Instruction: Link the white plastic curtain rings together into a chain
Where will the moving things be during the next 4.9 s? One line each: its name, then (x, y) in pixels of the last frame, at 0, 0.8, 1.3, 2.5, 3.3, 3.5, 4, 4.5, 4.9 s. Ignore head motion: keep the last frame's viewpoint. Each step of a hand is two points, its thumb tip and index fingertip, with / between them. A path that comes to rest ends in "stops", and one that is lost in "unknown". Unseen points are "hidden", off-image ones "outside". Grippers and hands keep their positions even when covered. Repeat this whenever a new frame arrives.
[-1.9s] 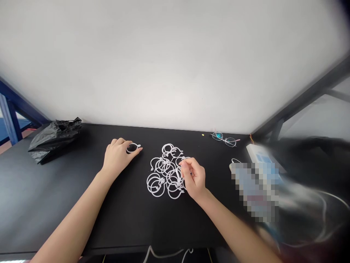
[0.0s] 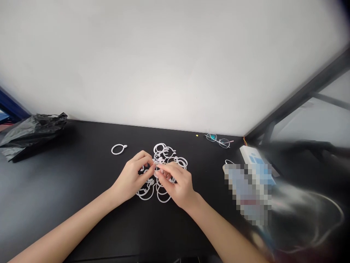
white plastic curtain ring: (151, 170) (151, 178) (147, 192) hidden (118, 157) stops
left hand: (155, 163)/(154, 170) (154, 177)/(161, 173) (147, 179)/(147, 192) (132, 148)/(137, 145) (151, 162)/(153, 157) (153, 165)/(155, 163) (151, 165)/(156, 164) (146, 163)/(147, 166) (149, 164)/(153, 163)
right hand: (160, 174)/(156, 166) (159, 179)/(157, 181) (154, 185)/(164, 196) (164, 174)/(164, 182) stops

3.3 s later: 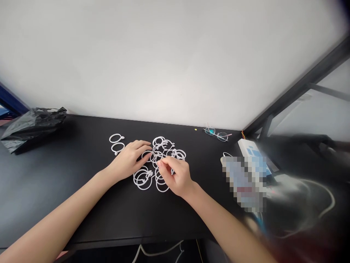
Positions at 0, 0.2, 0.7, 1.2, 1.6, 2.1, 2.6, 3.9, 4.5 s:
white plastic curtain ring: hidden hidden hidden hidden hidden (143, 168) (145, 167) (150, 161) (152, 163)
left hand: (150, 154)/(153, 150) (152, 157)/(154, 155) (151, 157)/(155, 156) (145, 155)/(146, 158) (148, 156)/(152, 156) (153, 177)/(145, 174) (154, 174)/(151, 173) (152, 161)/(153, 159) (153, 160)/(154, 158)
right hand: (161, 164)/(161, 172) (160, 163)/(160, 171) (160, 163)/(160, 171) (161, 163)/(161, 171) (160, 163)/(161, 171) (160, 164)/(160, 172) (160, 163)/(160, 171) (156, 164)/(157, 164) (159, 162)/(158, 164)

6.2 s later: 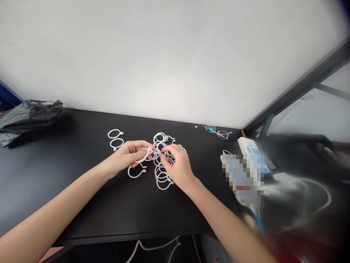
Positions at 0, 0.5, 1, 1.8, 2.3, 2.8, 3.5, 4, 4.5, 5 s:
white plastic curtain ring: (143, 155) (141, 163) (141, 164) (145, 162) (147, 156) (149, 158) (150, 161) (150, 161) (152, 160) (154, 158)
left hand: (153, 150)/(155, 151) (153, 164)/(153, 164) (151, 165)/(154, 163) (154, 157)/(158, 156) (158, 161)/(158, 159) (159, 163)/(159, 162) (160, 165)/(157, 168) (161, 164)/(159, 170) (162, 163)/(160, 168) (160, 157)/(156, 170)
right hand: (163, 154)/(161, 155) (152, 164)/(149, 157) (151, 166)/(149, 165) (155, 160)/(155, 163) (158, 157)/(158, 159) (162, 155)/(161, 164) stops

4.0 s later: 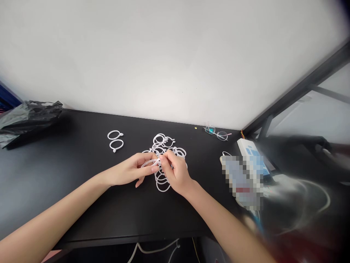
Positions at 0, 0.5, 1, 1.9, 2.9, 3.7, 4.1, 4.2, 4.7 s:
white plastic curtain ring: (150, 163) (152, 162) (154, 159) (140, 149) (136, 150) (131, 150) stops
left hand: (161, 166)/(159, 172) (162, 164)/(160, 170) (160, 159)/(156, 171) (143, 148)/(141, 149) (142, 149)/(141, 150) (151, 164)/(152, 166) (151, 164)/(149, 168) (150, 164)/(148, 168) (149, 166)/(146, 169)
right hand: (161, 158)/(164, 167) (161, 158)/(165, 167) (160, 158)/(162, 168) (160, 159)/(165, 170) (157, 163)/(163, 174) (155, 165)/(160, 174) (155, 165)/(160, 175) (154, 165)/(159, 176) (152, 168)/(157, 177)

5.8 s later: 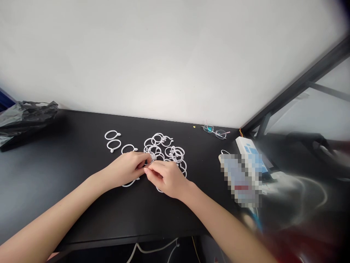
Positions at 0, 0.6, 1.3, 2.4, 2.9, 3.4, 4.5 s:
white plastic curtain ring: (149, 161) (149, 161) (148, 161) (154, 152) (155, 156) (146, 144) (139, 157)
left hand: (144, 167)/(145, 169) (144, 167)/(146, 169) (144, 164)/(147, 168) (152, 155)/(155, 161) (156, 163)/(157, 156) (146, 146)/(151, 141) (149, 159)/(143, 162)
right hand: (147, 170)/(154, 180) (147, 170)/(154, 180) (147, 170)/(155, 180) (156, 158)/(158, 151) (160, 153)/(157, 152) (157, 156)/(157, 151) (150, 164)/(151, 165)

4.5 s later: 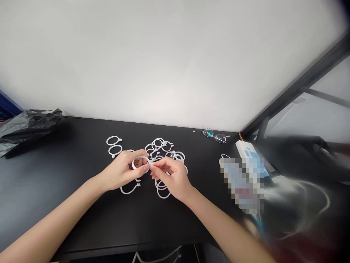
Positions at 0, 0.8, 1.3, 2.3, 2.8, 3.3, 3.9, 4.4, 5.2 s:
white plastic curtain ring: (115, 150) hidden hidden (122, 150) stops
white plastic curtain ring: (130, 153) (130, 153) (130, 153) (130, 153) (125, 159) stops
white plastic curtain ring: (141, 163) (134, 150) (127, 151) (116, 154) (116, 154) (112, 157) stops
left hand: (150, 164)/(144, 168) (145, 156)/(133, 153) unknown
right hand: (151, 169)/(152, 170) (159, 159)/(157, 161) (157, 160)/(157, 165) (156, 161)/(156, 166) (156, 161)/(156, 167) (156, 162)/(155, 166) (155, 162)/(155, 167) (155, 163)/(154, 167) (152, 168)/(150, 173)

